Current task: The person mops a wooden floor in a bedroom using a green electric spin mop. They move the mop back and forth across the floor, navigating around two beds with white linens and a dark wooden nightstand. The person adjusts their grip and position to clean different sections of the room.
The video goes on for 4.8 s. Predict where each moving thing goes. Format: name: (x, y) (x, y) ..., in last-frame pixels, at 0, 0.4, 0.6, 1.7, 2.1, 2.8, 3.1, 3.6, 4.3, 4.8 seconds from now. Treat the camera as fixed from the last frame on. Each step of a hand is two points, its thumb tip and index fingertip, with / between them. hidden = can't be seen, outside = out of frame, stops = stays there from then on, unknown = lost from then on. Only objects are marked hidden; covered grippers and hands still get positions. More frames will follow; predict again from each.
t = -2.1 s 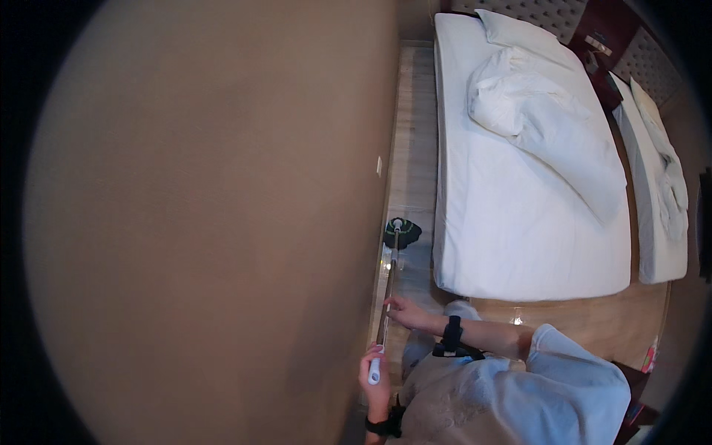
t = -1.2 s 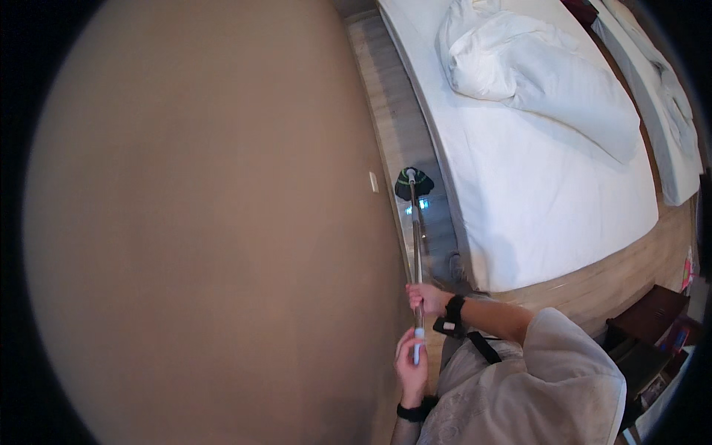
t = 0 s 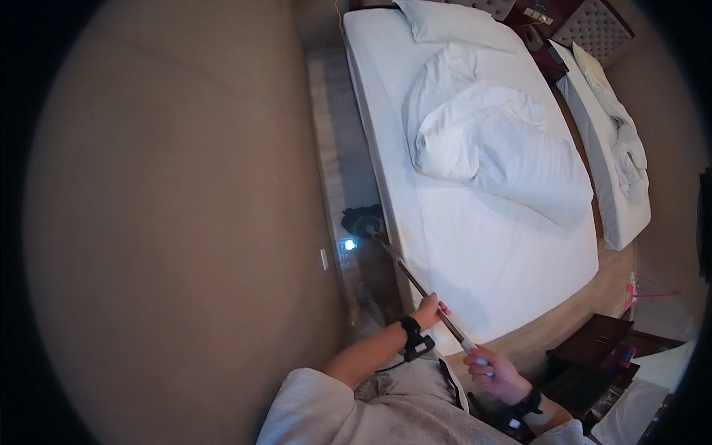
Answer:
green spin mop with metal handle: (407, 274) (406, 263) (408, 266) (400, 254) (393, 220) (362, 97) (377, 111) (344, 74) (354, 70) (366, 84)
left hand: (437, 292)/(440, 298) (436, 278)/(440, 285) (444, 296)/(446, 301) (440, 285)/(438, 288) (435, 251)/(434, 255) (392, 140)/(391, 146) (409, 150)/(410, 153) (357, 97)/(359, 103) (370, 106)/(369, 114) (384, 120)/(378, 127)
right hand: (478, 349)/(473, 348) (474, 330)/(466, 315) (479, 355)/(477, 335) (470, 348)/(465, 328) (461, 305)/(456, 288) (396, 146)/(392, 140) (434, 144)/(431, 142) (356, 97)/(356, 97) (364, 98)/(363, 100) (387, 120)/(385, 119)

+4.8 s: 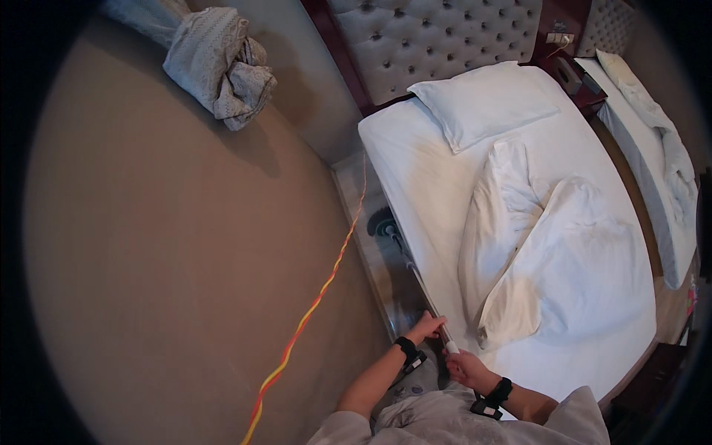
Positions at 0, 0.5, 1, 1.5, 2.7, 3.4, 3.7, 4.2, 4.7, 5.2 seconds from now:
green spin mop with metal handle: (418, 280) (386, 214) (403, 261) (435, 316) (453, 369) (405, 319) (381, 269) (400, 338) (456, 405) (436, 371)
left hand: (445, 317)/(440, 316) (397, 273)/(397, 267) (419, 296)/(416, 291) (456, 342)/(432, 331) (477, 375)/(476, 374) (440, 343)/(443, 333) (395, 317)/(398, 305) (433, 343)/(433, 335) (482, 401)/(481, 406) (457, 375)/(460, 372)
right hand: (448, 358)/(446, 353) (414, 255)/(412, 255) (431, 336)/(435, 313) (471, 402)/(473, 376) (487, 428)/(486, 409) (439, 368)/(444, 353) (410, 300)/(414, 286) (450, 384)/(448, 370) outside (471, 436)/(475, 418)

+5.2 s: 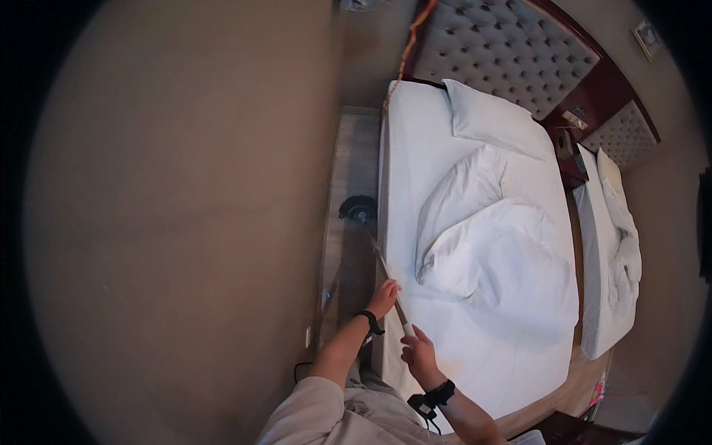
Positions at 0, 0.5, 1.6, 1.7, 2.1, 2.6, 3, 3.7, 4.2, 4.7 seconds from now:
green spin mop with metal handle: (384, 265) (371, 263) (387, 294) (385, 294) (392, 328) (377, 376) (374, 365) (355, 412) outside (351, 435)
left hand: (395, 288)/(397, 289) (387, 305)/(386, 300) (410, 326)/(406, 328) (411, 323)/(405, 325) (419, 342)/(412, 346) (407, 370)/(400, 373) (414, 359)/(410, 361) (385, 388)/(385, 388) (357, 419)/(356, 421) (370, 405)/(366, 405)
right hand: (407, 339)/(410, 325) (385, 345)/(386, 331) (420, 367)/(423, 352) (421, 365)/(428, 350) (443, 383)/(440, 372) (423, 404)/(415, 403) (440, 395)/(433, 393) (413, 395)/(404, 396) (365, 429)/(360, 428) (394, 420)/(390, 414)

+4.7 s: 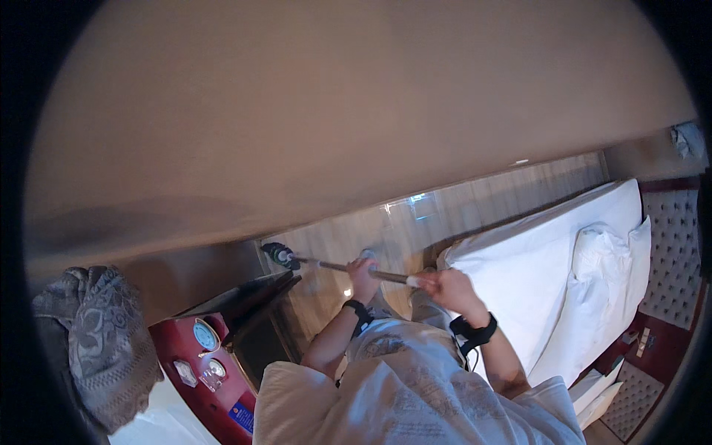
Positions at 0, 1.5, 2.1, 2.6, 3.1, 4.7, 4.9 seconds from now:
green spin mop with metal handle: (338, 267) (355, 339) (376, 344) (442, 346) (376, 350) (440, 367) (438, 373)
left hand: (378, 271)/(377, 266) (355, 338)/(353, 339) (389, 350)/(391, 345) (482, 376)/(482, 371) (396, 363)/(397, 361) (447, 389)/(452, 377) (428, 394)/(438, 382)
right hand: (423, 285)/(422, 278) (411, 352)/(407, 350) (444, 375)/(442, 367) unknown

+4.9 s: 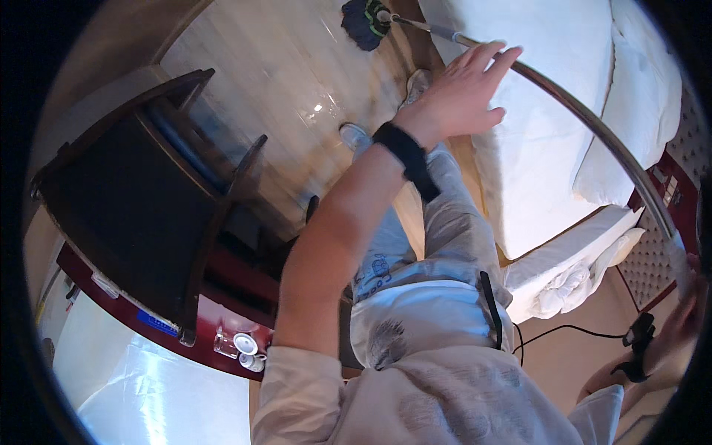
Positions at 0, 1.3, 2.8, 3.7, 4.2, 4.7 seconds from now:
green spin mop with metal handle: (515, 46) (545, 159) (427, 136) (347, 161) (476, 150) (361, 220)
left hand: (503, 109)/(525, 61) (395, 374)/(391, 369) (487, 180)/(486, 175) (337, 153)/(337, 156) (537, 182)/(535, 178) (402, 220)/(400, 218)

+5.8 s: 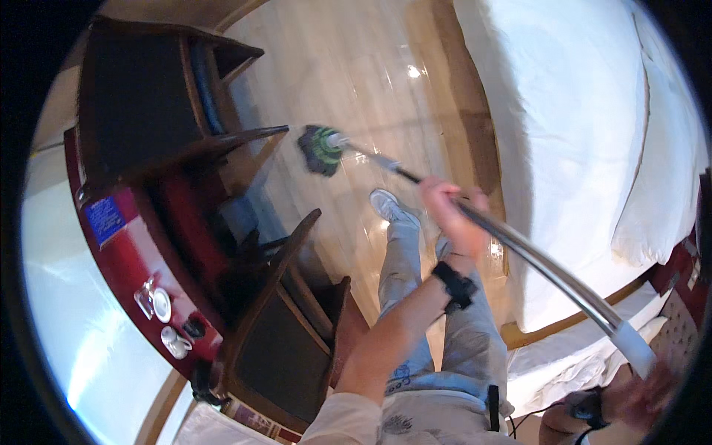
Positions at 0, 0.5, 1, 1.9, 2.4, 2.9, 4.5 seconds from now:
green spin mop with metal handle: (473, 215) (522, 230) (379, 233) (492, 305) (522, 304) (429, 331) (506, 367)
left hand: (474, 195)/(455, 191) (569, 269)/(561, 269) (430, 249)/(427, 248) (506, 278)/(490, 269) (548, 336)/(540, 336) (430, 322)/(427, 324) (517, 398)/(518, 394)

